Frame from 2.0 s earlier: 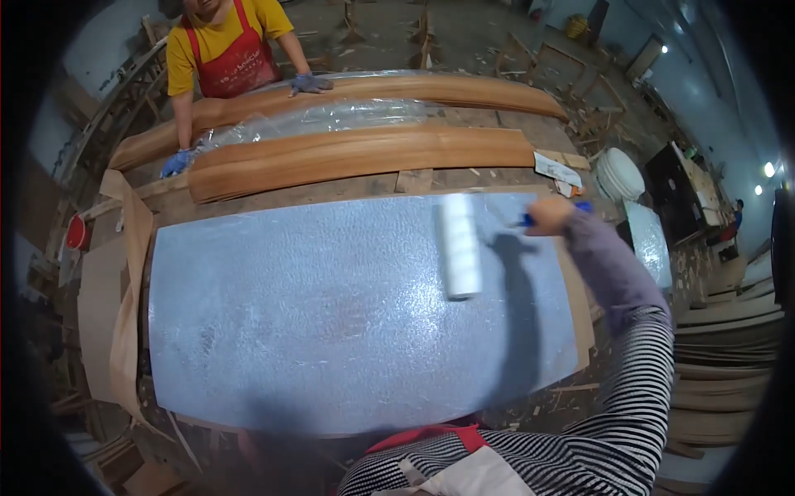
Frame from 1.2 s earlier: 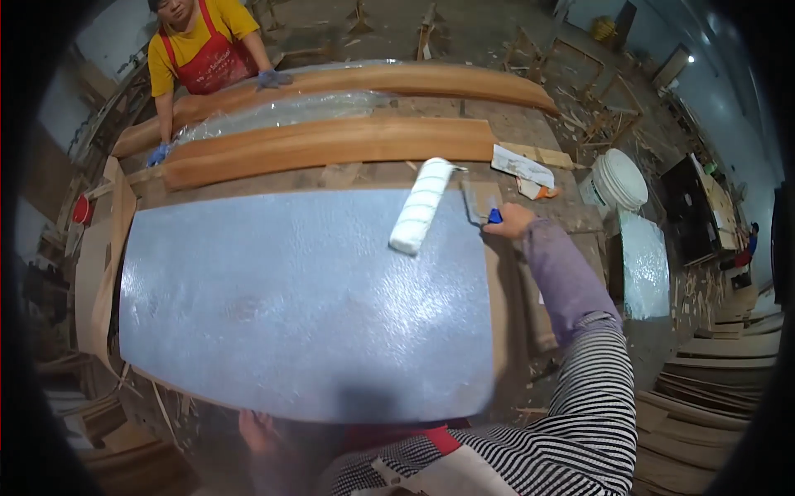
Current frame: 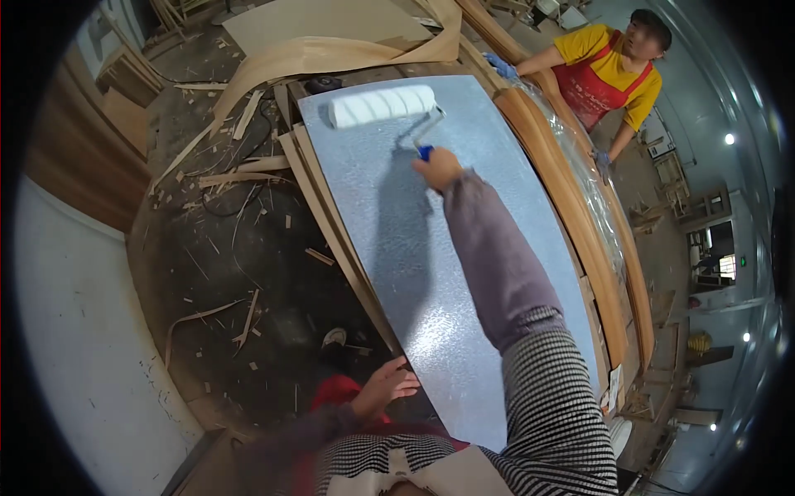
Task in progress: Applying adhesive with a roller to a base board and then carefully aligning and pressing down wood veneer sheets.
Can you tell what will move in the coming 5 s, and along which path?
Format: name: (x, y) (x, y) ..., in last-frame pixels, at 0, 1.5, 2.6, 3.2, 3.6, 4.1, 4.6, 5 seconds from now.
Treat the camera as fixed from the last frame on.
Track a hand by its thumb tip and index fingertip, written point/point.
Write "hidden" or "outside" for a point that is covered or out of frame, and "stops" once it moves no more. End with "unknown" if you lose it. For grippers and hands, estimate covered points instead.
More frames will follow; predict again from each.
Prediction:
white paint roller with blue handle: (383, 107) (337, 87) (493, 464) (336, 87) (378, 175) (433, 243) (416, 116) (481, 243)
left hand: (406, 371)/(412, 360) (387, 356)/(418, 362) (371, 350)/(405, 356) (315, 271)/(345, 292) (232, 138)/(260, 142) (283, 93)/(295, 109) (280, 102)/(290, 117) (282, 115)/(291, 131)
right hand: (412, 163)/(428, 173) (361, 143)/(380, 150) outside (360, 152)/(382, 153) (408, 240)/(431, 241) (471, 308)/(489, 309) (441, 177)/(457, 188) (513, 306)/(525, 311)

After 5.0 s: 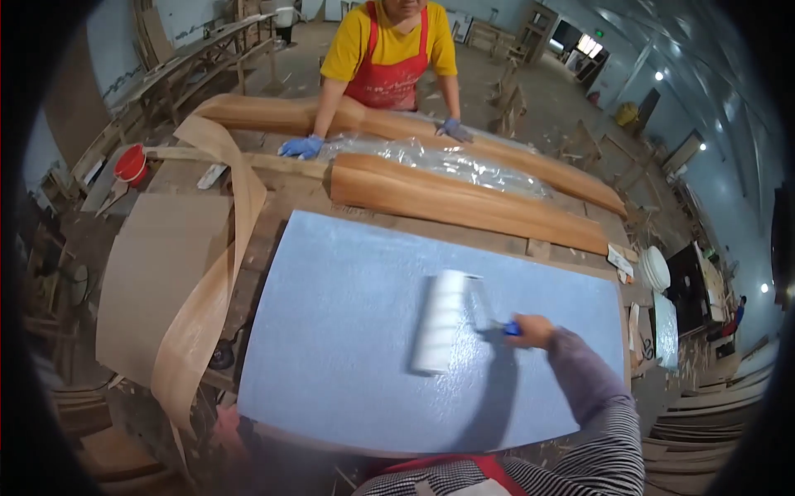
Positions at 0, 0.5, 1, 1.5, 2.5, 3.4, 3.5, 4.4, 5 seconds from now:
white paint roller with blue handle: (441, 322) (325, 240) (518, 275) (627, 299) (571, 381) (621, 383) (621, 375) (667, 335) (678, 338)
left hand: (223, 406)/(239, 403) (208, 412)/(221, 402) (241, 454)/(241, 442) (444, 452)/(440, 449) (516, 442)/(504, 435) (514, 441)/(497, 439) (514, 441)/(496, 440) (602, 374)/(597, 368) (626, 373)/(619, 360)
right hand: (508, 342)/(518, 331) (396, 268)/(404, 264) (518, 277)/(519, 267) (641, 318)/(642, 316) (547, 359)/(548, 348) (629, 420)/(632, 419) (627, 414)/(629, 413) (663, 354)/(665, 354) (646, 333)/(646, 329)

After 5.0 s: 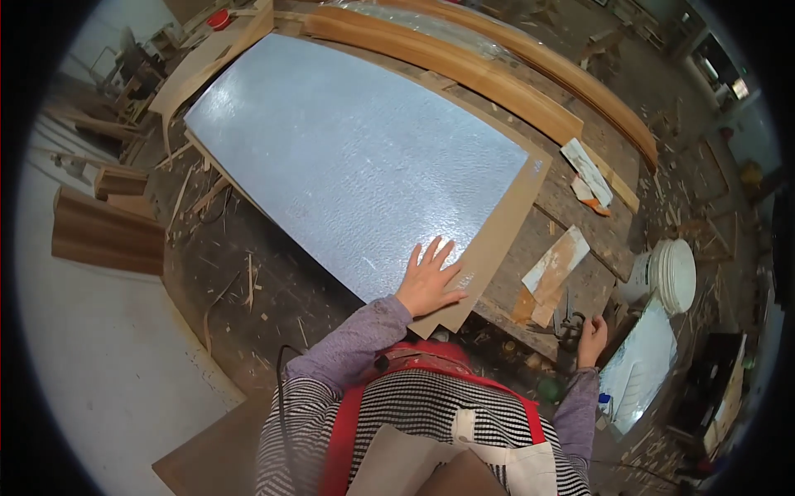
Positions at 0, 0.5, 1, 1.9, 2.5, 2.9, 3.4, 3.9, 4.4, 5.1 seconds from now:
long wood veneer sheet: (457, 62) (457, 62) (457, 62) (457, 62) (457, 62) (457, 62) (449, 77) (448, 84) (450, 84) (435, 65)
left hand: (461, 294)/(456, 257) (412, 236)/(413, 228) (142, 393)/(145, 395) (328, 148)/(311, 139) (305, 157)/(285, 147) (386, 109)/(371, 94) (503, 175)/(507, 154) (561, 250)/(567, 215) (554, 254)/(561, 219) (525, 79)/(525, 82)
right hand: (588, 320)/(595, 317) (560, 265)/(559, 261) (582, 239)/(581, 238) (564, 196)/(564, 193) (557, 184)/(557, 181) (541, 143)/(541, 141) (550, 132)/(554, 125) (551, 138)/(556, 131) (557, 137)/(556, 133) (560, 118)/(555, 114)

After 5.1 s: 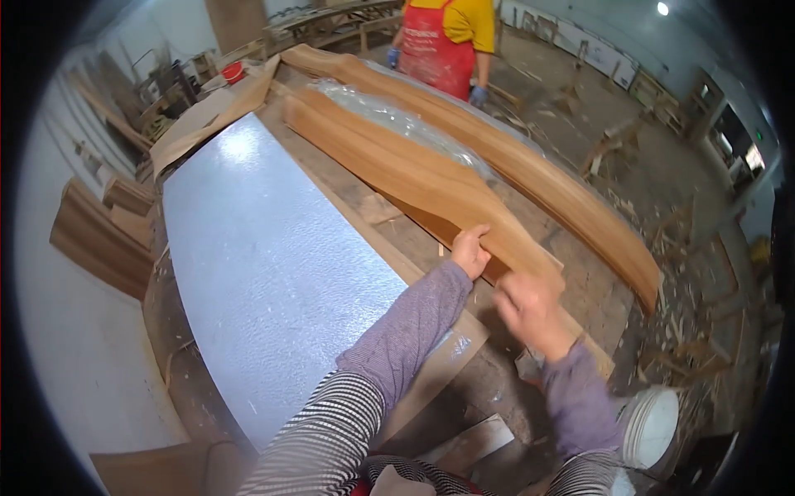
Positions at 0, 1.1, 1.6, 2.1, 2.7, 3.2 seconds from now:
long wood veneer sheet: (416, 176) (368, 186) (333, 181) (309, 154) (307, 74) (360, 204)
left hand: (492, 222)/(496, 223) (349, 361)/(359, 370) (198, 316)/(206, 326) (145, 262)/(140, 261) (293, 119)/(321, 125) (271, 65)/(281, 64)
right hand: (510, 299)/(507, 290) (462, 244)/(458, 247) (405, 186)/(414, 194) (409, 14)/(419, 23) unknown

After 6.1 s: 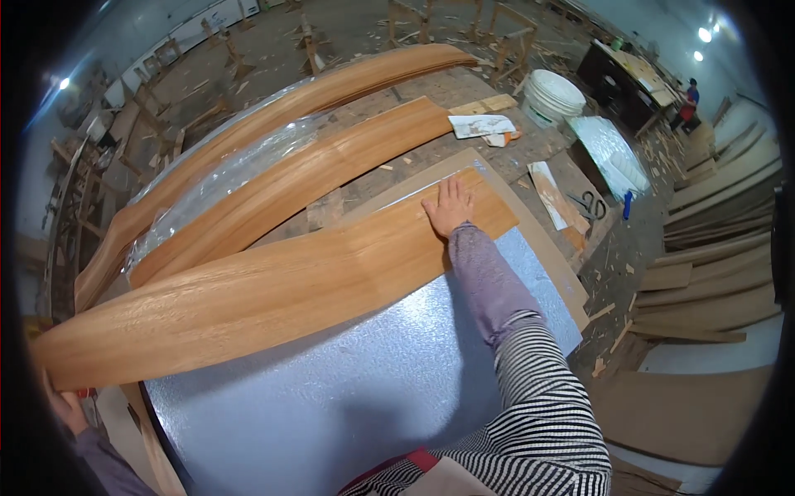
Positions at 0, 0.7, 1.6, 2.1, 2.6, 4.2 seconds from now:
long wood veneer sheet: (286, 288) (259, 304) (224, 345) (214, 349) (207, 349) (192, 355)
long wood veneer sheet: (292, 184) (292, 184) (292, 184) (292, 184) (292, 184) (201, 245)
right hand: (423, 204)/(441, 181) (371, 242)/(377, 213) (232, 347)/(219, 320) (202, 358)/(191, 333) (187, 363)/(176, 339) (182, 288)/(180, 277)

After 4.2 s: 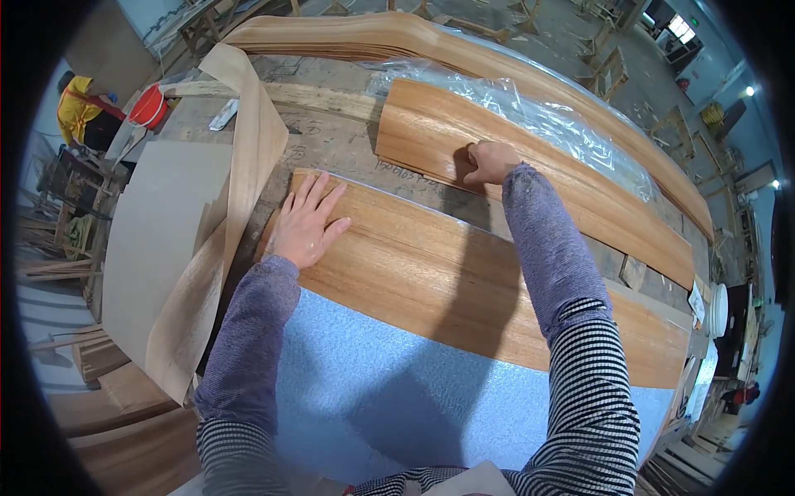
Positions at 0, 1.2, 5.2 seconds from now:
long wood veneer sheet: (553, 177) (557, 167) (441, 312)
right hand: (470, 174)/(478, 162) (494, 144)/(497, 142) (642, 389)/(660, 390)

